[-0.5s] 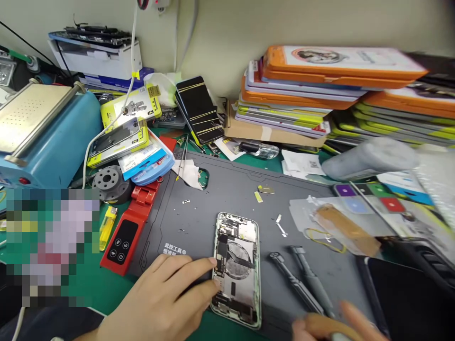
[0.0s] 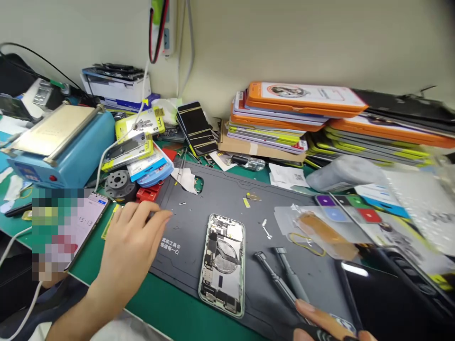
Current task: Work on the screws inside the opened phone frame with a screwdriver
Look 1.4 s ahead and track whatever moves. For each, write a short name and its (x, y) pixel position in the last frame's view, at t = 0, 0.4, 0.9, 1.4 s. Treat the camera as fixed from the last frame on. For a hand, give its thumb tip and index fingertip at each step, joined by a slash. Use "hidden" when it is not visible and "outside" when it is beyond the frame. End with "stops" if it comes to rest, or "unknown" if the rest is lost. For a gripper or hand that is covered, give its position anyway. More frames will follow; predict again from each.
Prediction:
gray precision screwdriver: (277, 280) (277, 280) (277, 280) (306, 296)
gray precision screwdriver: hidden hidden (318, 291) (301, 272)
left hand: (161, 217)/(168, 215) (175, 209)/(173, 212) (171, 252)/(170, 271) (191, 282)/(177, 310)

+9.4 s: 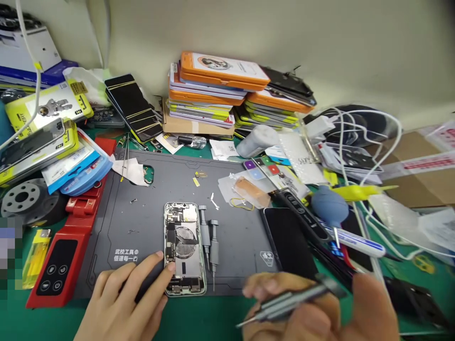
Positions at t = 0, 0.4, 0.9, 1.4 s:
gray precision screwdriver: (288, 303) (236, 242) hidden hidden
left hand: (155, 287)/(173, 267) (149, 286)/(172, 268) (150, 286)/(171, 269) (140, 292)/(160, 272)
right hand: (299, 285)/(370, 265) (231, 239)/(238, 227) (215, 229)/(215, 216) (217, 234)/(212, 219)

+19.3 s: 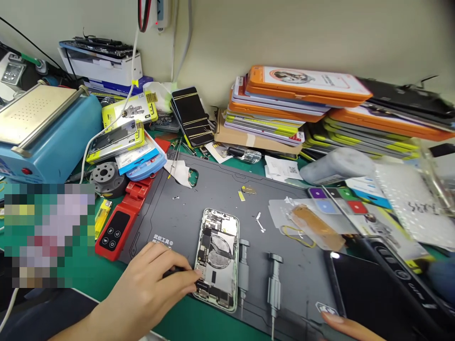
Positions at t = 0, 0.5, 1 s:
left hand: (192, 276)/(203, 274) (182, 284)/(198, 276) (175, 278)/(178, 290)

